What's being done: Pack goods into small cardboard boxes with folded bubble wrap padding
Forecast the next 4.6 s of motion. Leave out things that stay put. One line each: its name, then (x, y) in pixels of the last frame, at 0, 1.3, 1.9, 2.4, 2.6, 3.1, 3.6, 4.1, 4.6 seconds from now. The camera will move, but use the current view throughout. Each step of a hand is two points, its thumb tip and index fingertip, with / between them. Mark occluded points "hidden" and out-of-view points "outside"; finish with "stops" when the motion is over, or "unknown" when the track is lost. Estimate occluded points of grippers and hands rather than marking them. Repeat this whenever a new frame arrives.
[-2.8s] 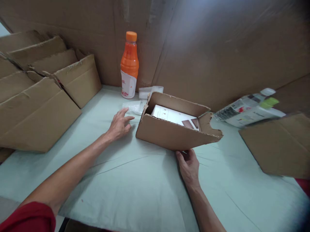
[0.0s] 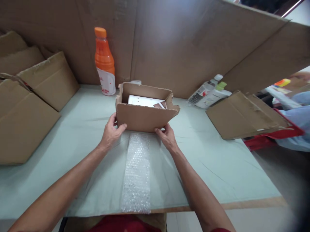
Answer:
small cardboard box holding a white carton: (144, 113) (117, 113) (120, 113) (125, 114) (134, 110) (145, 107) stops
long bubble wrap strip: (138, 173) (138, 173) (138, 173) (138, 173) (138, 173) (138, 173) (140, 174) (132, 203) (132, 203)
whitish bubble wrap sheet: hidden hidden (168, 111) (177, 129) (177, 129) (172, 128) (182, 150) (181, 200) outside
left hand: (126, 123)/(122, 112) (107, 134)/(100, 128) (108, 133)/(102, 130) (105, 131)/(102, 127) (116, 124)/(114, 119) (125, 162)/(126, 151) (133, 188)/(136, 174) (157, 194)/(151, 160) (165, 207)/(154, 204)
right hand: (155, 128)/(157, 122) (148, 99)/(146, 100) (180, 109)/(176, 108) (144, 130)/(145, 115) (149, 124)/(149, 114) (178, 140)/(172, 134) (200, 144)/(193, 143) (215, 196)/(205, 189) (244, 194)/(192, 173)

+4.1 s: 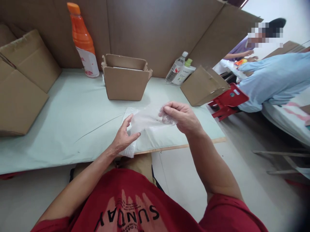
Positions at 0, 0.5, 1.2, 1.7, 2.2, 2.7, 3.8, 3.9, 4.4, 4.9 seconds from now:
long bubble wrap strip: (128, 147) (128, 147) (128, 147) (128, 147) (126, 143) (126, 142) (129, 129) (127, 132) (130, 135) (129, 136)
whitish bubble wrap sheet: (149, 119) (146, 136) (134, 118) (131, 119) (132, 119) (133, 119) (132, 115) (130, 117) (133, 122) (130, 130)
left hand: (140, 133)/(135, 116) (143, 131)/(138, 135) (124, 132)/(121, 119) (120, 131)/(122, 127) (119, 133)/(118, 126) (121, 137)/(127, 133) (121, 136)/(127, 129) (121, 137)/(128, 130) (124, 134)/(126, 126) (122, 137)/(123, 128)
right hand: (164, 107)/(163, 112) (179, 105)/(160, 112) (140, 102)/(140, 102) (136, 104)/(136, 104) (145, 113)/(146, 106) (133, 147)/(129, 147) (131, 136)/(127, 133) (132, 137)/(128, 135) (132, 144)/(130, 137) (133, 141)/(131, 136)

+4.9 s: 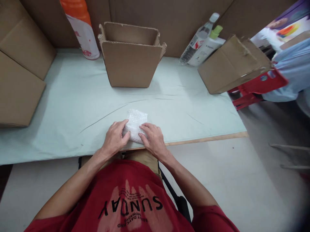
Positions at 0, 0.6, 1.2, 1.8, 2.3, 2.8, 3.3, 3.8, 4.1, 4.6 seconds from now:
small cardboard box holding a white carton: (131, 57) (131, 57) (131, 57) (131, 57) (137, 72) (126, 90) (120, 90) (120, 90) (118, 90) (114, 87)
long bubble wrap strip: (135, 131) (127, 132) (134, 131) (157, 116) (186, 99) (104, 24) (103, 79) (97, 75) (97, 76) (97, 80)
whitish bubble wrap sheet: (136, 124) (127, 129) (134, 130) (157, 116) (187, 99) (110, 31) (105, 79) (99, 76) (99, 76) (98, 81)
left hand: (127, 131)/(129, 121) (130, 136)/(128, 128) (133, 134)/(125, 120) (122, 56)/(127, 31) (123, 83)/(130, 84) (102, 103)/(109, 102) (97, 109)/(105, 102) (100, 105)/(105, 105) (104, 106)/(105, 104) (101, 107)/(103, 100)
right hand: (139, 135)/(137, 129) (131, 135)/(130, 130) (135, 128)/(134, 125) (159, 113)/(161, 115) (192, 96)/(189, 97) (120, 22)/(128, 37) (112, 75)/(117, 73) (102, 81)/(112, 78) (104, 78)/(106, 76) (100, 83)/(110, 84)

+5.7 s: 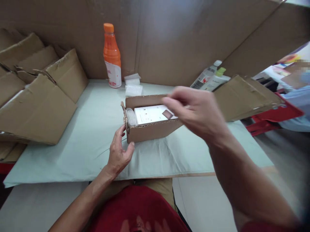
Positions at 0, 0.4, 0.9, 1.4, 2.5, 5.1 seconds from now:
small cardboard box holding a white carton: (153, 121) (151, 118) (127, 116) (91, 89) (83, 79) (83, 79)
left hand: (131, 142)/(126, 125) (134, 136)/(128, 121) (115, 143)/(104, 128) (98, 111)/(82, 101) (116, 131)/(117, 126) unknown
right hand: (164, 102)/(167, 111) (166, 126)/(170, 118) (143, 117)/(145, 108) (105, 99)/(110, 90) (122, 123)/(117, 120) (155, 94)/(155, 91)

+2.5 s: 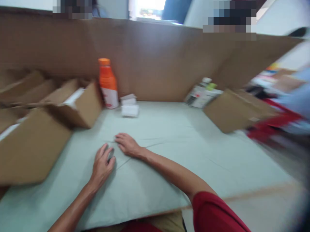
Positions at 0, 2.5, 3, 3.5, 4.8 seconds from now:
small cardboard box holding purple tissue packs: (235, 111) hidden hidden (148, 141) (154, 126)
long bubble wrap strip: (130, 111) (130, 111) (165, 96) (183, 151) (183, 151)
right hand: (119, 146)/(114, 142) (151, 113)/(151, 110) (177, 98)/(179, 96) (213, 156)/(211, 153) (154, 176)/(149, 170)

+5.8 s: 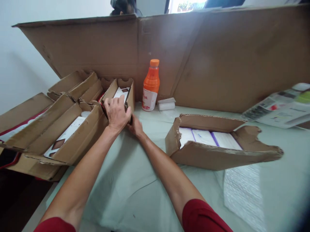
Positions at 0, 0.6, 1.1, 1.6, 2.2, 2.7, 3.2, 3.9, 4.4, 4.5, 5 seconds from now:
small cardboard box holding purple tissue packs: (216, 144) (216, 144) (214, 156) (215, 159) stops
long bubble wrap strip: (245, 197) (245, 197) (245, 197) (247, 184) (188, 205) (183, 195) (208, 210) (173, 193) (179, 198) (175, 194) (180, 202)
left hand: (129, 108)/(126, 99) (168, 171)/(160, 149) (183, 171)/(172, 154) outside/(189, 212) (159, 191)/(153, 168) (162, 207)/(165, 192) outside/(194, 221) (160, 192)/(156, 173) (161, 193)/(161, 184) (156, 189)/(152, 181) (160, 200)/(160, 200)
right hand: (126, 125)/(130, 114) (222, 216)/(212, 210) (236, 184)/(228, 162) (246, 222)/(239, 220) (199, 231)/(188, 215) (253, 224)/(247, 207) outside/(264, 216) (192, 209)/(185, 195) (208, 208)/(199, 195) (212, 204)/(207, 200) (205, 212)/(202, 192)

